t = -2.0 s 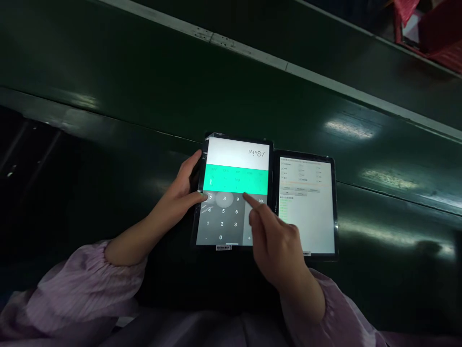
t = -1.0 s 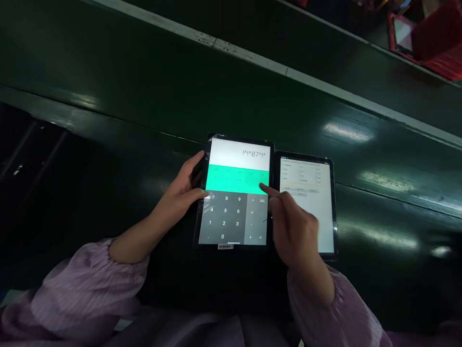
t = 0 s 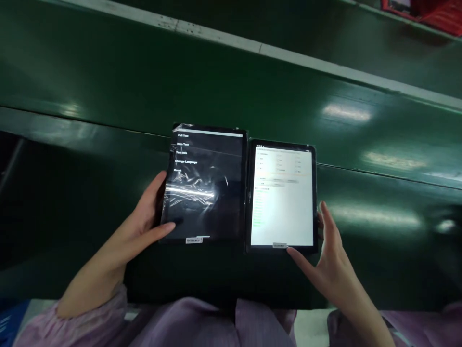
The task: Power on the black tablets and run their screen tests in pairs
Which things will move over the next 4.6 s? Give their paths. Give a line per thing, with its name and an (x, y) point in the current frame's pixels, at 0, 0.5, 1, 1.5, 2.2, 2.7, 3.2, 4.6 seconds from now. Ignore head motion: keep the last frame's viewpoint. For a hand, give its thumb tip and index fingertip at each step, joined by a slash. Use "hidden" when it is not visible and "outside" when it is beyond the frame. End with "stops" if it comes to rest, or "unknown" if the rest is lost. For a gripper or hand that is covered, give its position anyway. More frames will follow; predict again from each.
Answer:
left hand: (177, 216)/(162, 169) (181, 231)/(151, 181) (181, 231)/(157, 180) (176, 219)/(159, 176) (177, 164)/(168, 145) (174, 164)/(168, 142) (175, 164)/(169, 144) (173, 167)/(170, 145)
right hand: (290, 240)/(322, 201) (302, 223)/(332, 196) (292, 235)/(291, 220) (283, 241)/(272, 239) (291, 227)/(279, 223) (272, 220)/(262, 212) (308, 215)/(295, 215) (322, 210)/(307, 210)

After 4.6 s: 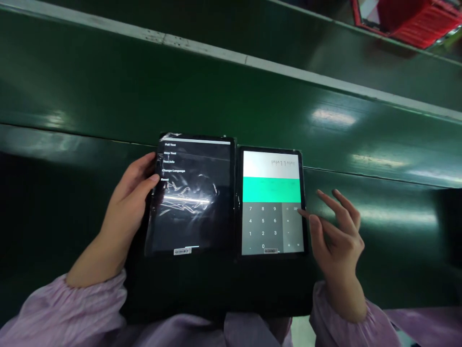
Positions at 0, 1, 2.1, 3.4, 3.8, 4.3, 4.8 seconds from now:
left hand: (160, 176)/(157, 154) (160, 175)/(157, 154) (160, 175)/(158, 154) (153, 168)/(160, 153) (155, 171)/(162, 152) (158, 171)/(159, 154) (156, 167)/(158, 153)
right hand: (310, 212)/(296, 213) (307, 210)/(293, 210) (269, 215)/(255, 210) (280, 189)/(266, 184) (207, 166)/(201, 159) (291, 179)/(277, 175) (293, 186)/(278, 181)

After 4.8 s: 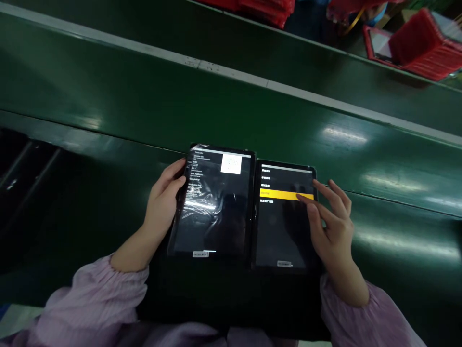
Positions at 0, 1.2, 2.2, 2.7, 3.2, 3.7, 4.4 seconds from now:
black tablet with protective film: (214, 201) (214, 200) (214, 201) (210, 201) (209, 201) (202, 199) (210, 200)
left hand: (185, 174)/(186, 162) (186, 173)/(187, 160) (188, 175)/(187, 162) (185, 175)/(187, 159) (191, 178)/(187, 158) (203, 188)/(188, 157) (194, 157)/(194, 144)
right hand: (307, 203)/(293, 196) (299, 199)/(288, 188) (264, 241)/(252, 233) (270, 233)/(262, 238) (295, 224)/(285, 224) (292, 217)/(280, 216) (301, 193)/(290, 183)

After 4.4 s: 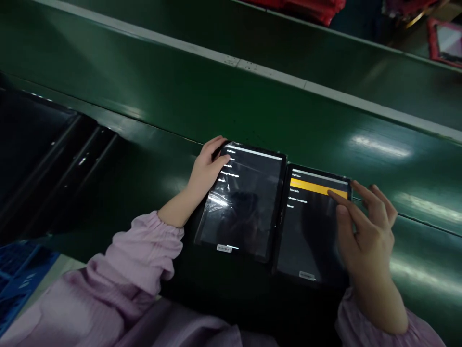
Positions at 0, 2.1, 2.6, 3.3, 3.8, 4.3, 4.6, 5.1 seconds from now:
black tablet with protective film: (243, 200) (390, 276) (390, 276) (390, 276) hidden hidden hidden hidden
black tablet with white label: (25, 145) (25, 145) (50, 155) (82, 169) (181, 182) (305, 236) (311, 240) (303, 240)
black tablet with white label: hidden hidden hidden hidden (94, 190) (220, 213) (227, 213) (223, 210)
left hand: (227, 156)/(227, 142) (345, 250)/(323, 199) unknown

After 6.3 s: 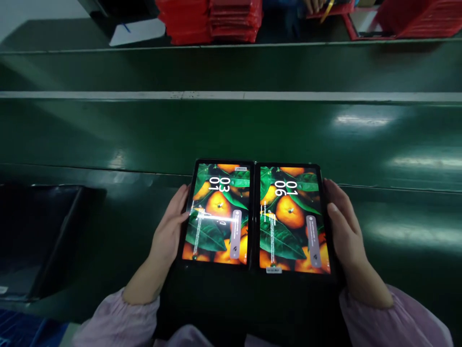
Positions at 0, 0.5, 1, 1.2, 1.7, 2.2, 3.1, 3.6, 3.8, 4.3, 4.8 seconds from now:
left hand: (189, 209)/(186, 184) (212, 208)/(191, 177) (190, 204)/(181, 183) (191, 203)/(184, 184) (189, 204)/(183, 184) (201, 205)/(186, 183) (208, 228)/(189, 183) (207, 207)/(187, 179) (204, 203)/(184, 177) (211, 210)/(183, 179) (209, 209)/(184, 181)
right hand: (323, 206)/(320, 182) (320, 224)/(308, 227) (305, 246)/(313, 277) (295, 254)/(309, 289) (293, 270)/(314, 313) (293, 267)/(307, 305) (295, 264)/(307, 301) (295, 263)/(303, 297) (295, 263)/(301, 293) (298, 263)/(303, 293) (291, 267)/(314, 308)

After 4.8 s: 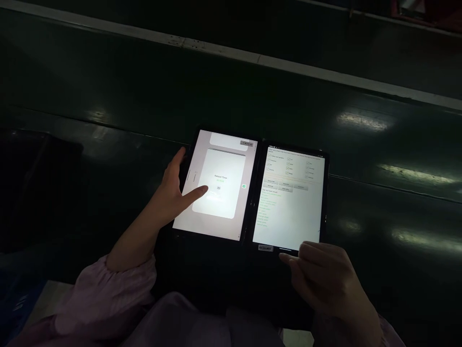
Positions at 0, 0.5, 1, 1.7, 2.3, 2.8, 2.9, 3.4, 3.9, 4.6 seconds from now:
left hand: (207, 182)/(180, 148) (206, 181)/(182, 149) (207, 182)/(183, 146) (209, 180)/(181, 144) (191, 181)/(177, 150) (189, 185)/(179, 153) (191, 195)/(179, 154) (198, 197)/(170, 155) (195, 204)/(171, 160) (196, 228)/(184, 166)
right hand: (288, 248)/(305, 285) (291, 249)/(306, 284) (308, 235)/(305, 259) (304, 251)/(309, 284) (274, 245)/(266, 251) (274, 241)/(273, 262) (272, 241)/(274, 264) (308, 227)/(288, 228) (320, 198)/(304, 201) (320, 194)/(303, 197)

